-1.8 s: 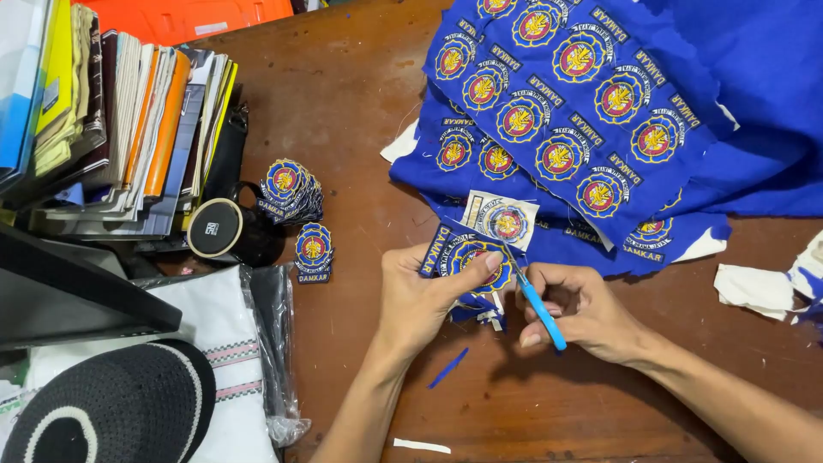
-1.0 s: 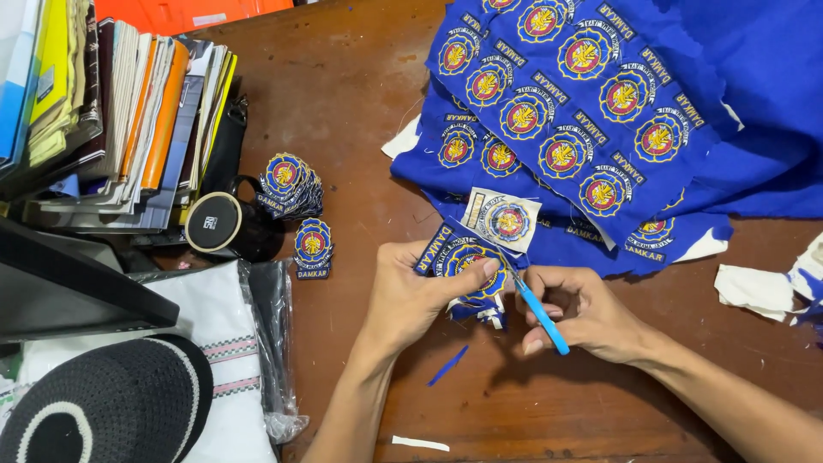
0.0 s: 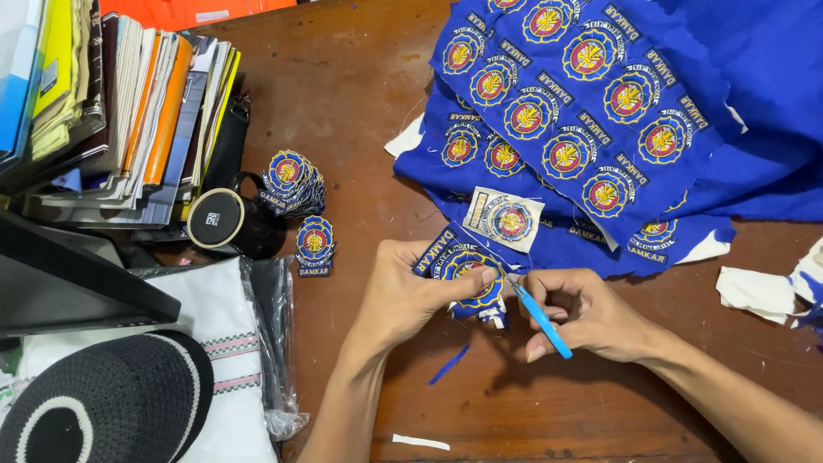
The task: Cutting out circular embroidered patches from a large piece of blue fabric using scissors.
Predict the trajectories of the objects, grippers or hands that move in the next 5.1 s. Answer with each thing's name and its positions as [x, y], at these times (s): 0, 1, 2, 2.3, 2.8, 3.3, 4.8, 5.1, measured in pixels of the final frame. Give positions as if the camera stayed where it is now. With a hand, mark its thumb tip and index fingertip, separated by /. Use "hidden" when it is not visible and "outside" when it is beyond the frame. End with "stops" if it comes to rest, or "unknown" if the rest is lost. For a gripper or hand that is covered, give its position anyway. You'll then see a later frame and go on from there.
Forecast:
embroidered DAMKAR patch: [463, 268] [468, 268] [476, 266] [474, 269] [482, 272] stops
left hand: [497, 276]/[482, 273] [499, 272]/[487, 271] [503, 270]/[490, 270] [501, 266]/[488, 261] [506, 266]/[493, 260] [505, 264]/[494, 257] [511, 258]/[499, 250] [511, 257]/[499, 249]
right hand: [516, 358]/[532, 326] [514, 352]/[532, 327] [515, 348]/[532, 319] [514, 353]/[527, 321] [517, 354]/[532, 322] [519, 349]/[537, 320] [515, 340]/[535, 315] [511, 339]/[535, 319]

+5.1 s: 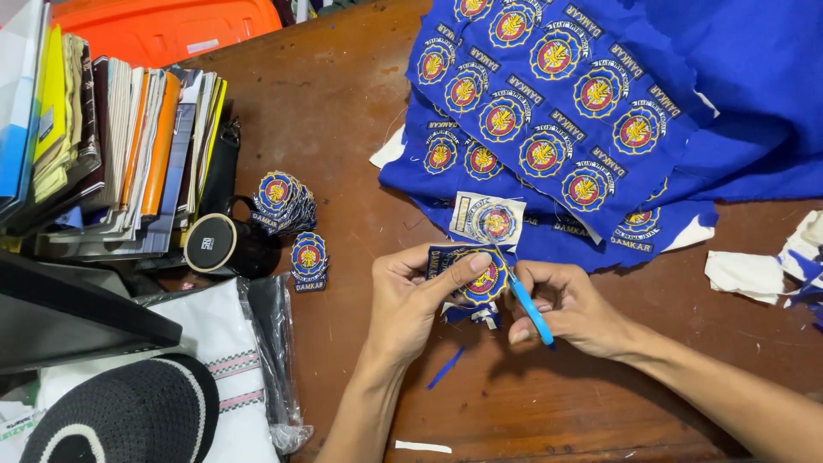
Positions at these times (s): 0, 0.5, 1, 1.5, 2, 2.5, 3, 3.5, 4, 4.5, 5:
blue-handled scissors: [523, 296] [522, 285] [520, 278] [521, 289] [516, 296] [516, 292] [516, 287] [518, 291] stops
embroidered DAMKAR patch: [467, 273] [461, 273] [436, 262] [428, 256] [440, 258] [444, 261] [446, 259] [441, 257] [432, 257] [441, 262] [446, 265]
left hand: [487, 259]/[478, 252] [475, 263]/[465, 258] [460, 255]/[450, 246] [453, 254]/[443, 248] [461, 252]/[452, 250] [473, 250]/[464, 246] [474, 247]/[465, 243] [461, 248]/[452, 246] [453, 253]/[444, 247] [459, 250]/[449, 233] [462, 249]/[452, 234]
right hand: [498, 339]/[521, 317] [492, 322]/[519, 314] [505, 317]/[527, 300] [505, 346]/[530, 325] [504, 348]/[526, 325] [495, 345]/[523, 326] [497, 339]/[524, 325] [504, 343]/[530, 323] [502, 347]/[529, 327] stops

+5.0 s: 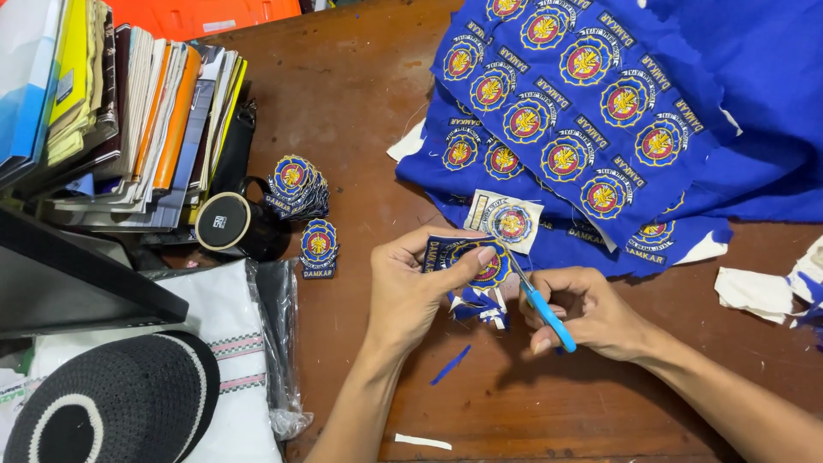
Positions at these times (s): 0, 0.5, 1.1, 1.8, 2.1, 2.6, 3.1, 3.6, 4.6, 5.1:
embroidered DAMKAR patch: [468, 261] [471, 261] [468, 259] [463, 262] [461, 262] [461, 263] [457, 265] stops
left hand: [487, 246]/[476, 230] [491, 249]/[479, 231] [488, 250]/[477, 233] [487, 254]/[476, 239] [485, 256]/[475, 239] [485, 256]/[476, 239] stops

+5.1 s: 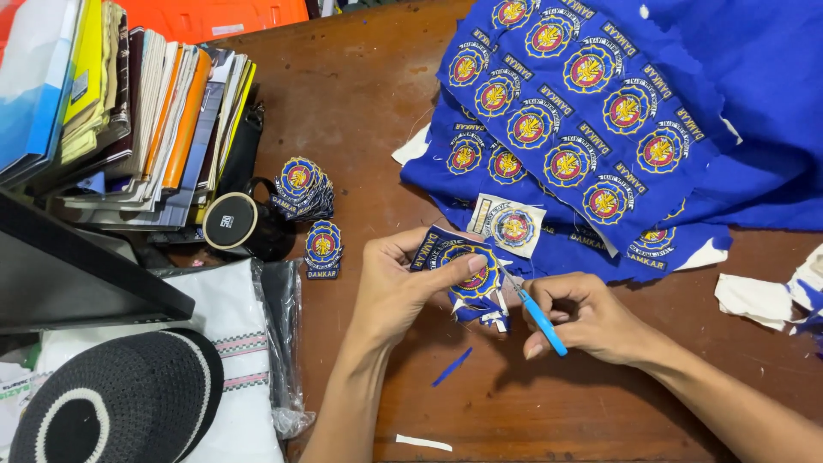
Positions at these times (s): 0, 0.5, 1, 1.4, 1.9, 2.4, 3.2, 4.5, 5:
blue-handled scissors: [531, 305] [530, 300] [539, 287] [529, 299] [533, 309] [534, 307] [531, 302] [545, 333] [548, 337]
embroidered DAMKAR patch: [458, 264] [465, 263] [454, 253] [457, 253] [464, 262] [464, 261] [467, 258] [468, 257] [475, 268]
left hand: [484, 263]/[473, 242] [489, 261]/[480, 240] [479, 260]/[466, 228] [478, 253]/[463, 230] [484, 253]/[462, 244] [483, 251]/[464, 239] [485, 248]/[466, 240] [478, 271]/[456, 218] [482, 278]/[491, 266]
right hand: [518, 353]/[549, 340] [512, 351]/[541, 337] [509, 326]/[538, 320] [509, 351]/[537, 342] [523, 357]/[549, 341] [516, 353]/[542, 338] [509, 351]/[540, 341] [552, 386]/[583, 352] [558, 390]/[592, 339]

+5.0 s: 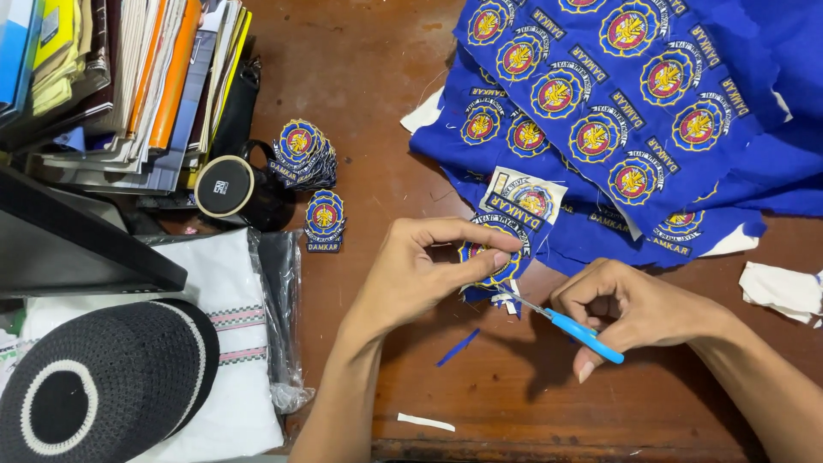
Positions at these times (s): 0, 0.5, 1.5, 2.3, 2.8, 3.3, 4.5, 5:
blue-handled scissors: [566, 323] [564, 324] [560, 328] [559, 328] [560, 331] [557, 342] [553, 279] [558, 282]
embroidered DAMKAR patch: [495, 247] [496, 253] [499, 260] [500, 262] [500, 263] [502, 266] [470, 220] [478, 222]
left hand: [502, 259]/[513, 245] [505, 265]/[516, 254] [507, 272]/[518, 261] [508, 278]/[520, 266] [506, 279]/[518, 269] [509, 282]/[521, 270] [503, 232]/[486, 203] [509, 237]/[493, 207]
right hand: [574, 378]/[614, 327] [570, 381]/[614, 326] [568, 386]/[614, 325] [564, 384]/[611, 325] [568, 387]/[614, 329] [566, 395]/[612, 346] [538, 324]/[568, 311] [541, 335]/[565, 316]

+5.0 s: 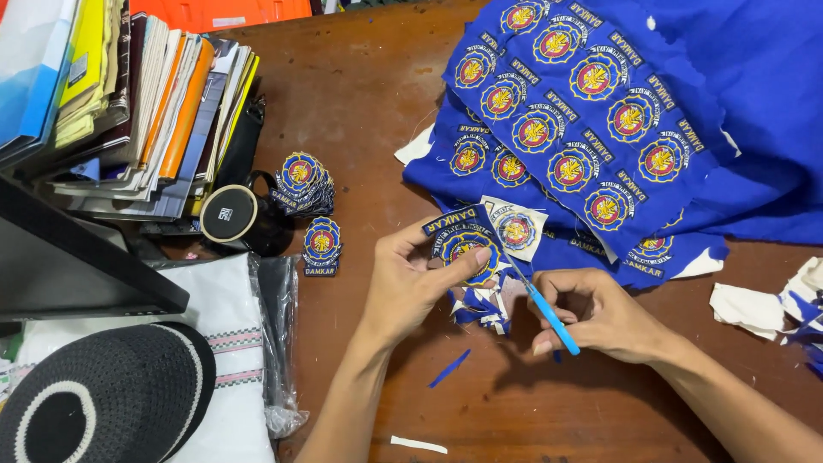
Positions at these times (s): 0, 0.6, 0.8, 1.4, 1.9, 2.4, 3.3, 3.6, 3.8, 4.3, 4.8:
embroidered DAMKAR patch: [464, 246] [478, 252] [479, 255] [480, 250] [480, 249] [486, 255] stops
left hand: [492, 259]/[477, 232] [500, 266]/[479, 232] [498, 266]/[478, 233] [499, 261]/[485, 236] [502, 263]/[485, 231] [511, 268]/[495, 236] [510, 262]/[491, 237] [511, 263]/[494, 238] [515, 263]/[497, 241] [515, 263]/[500, 243] [516, 262]/[503, 252]

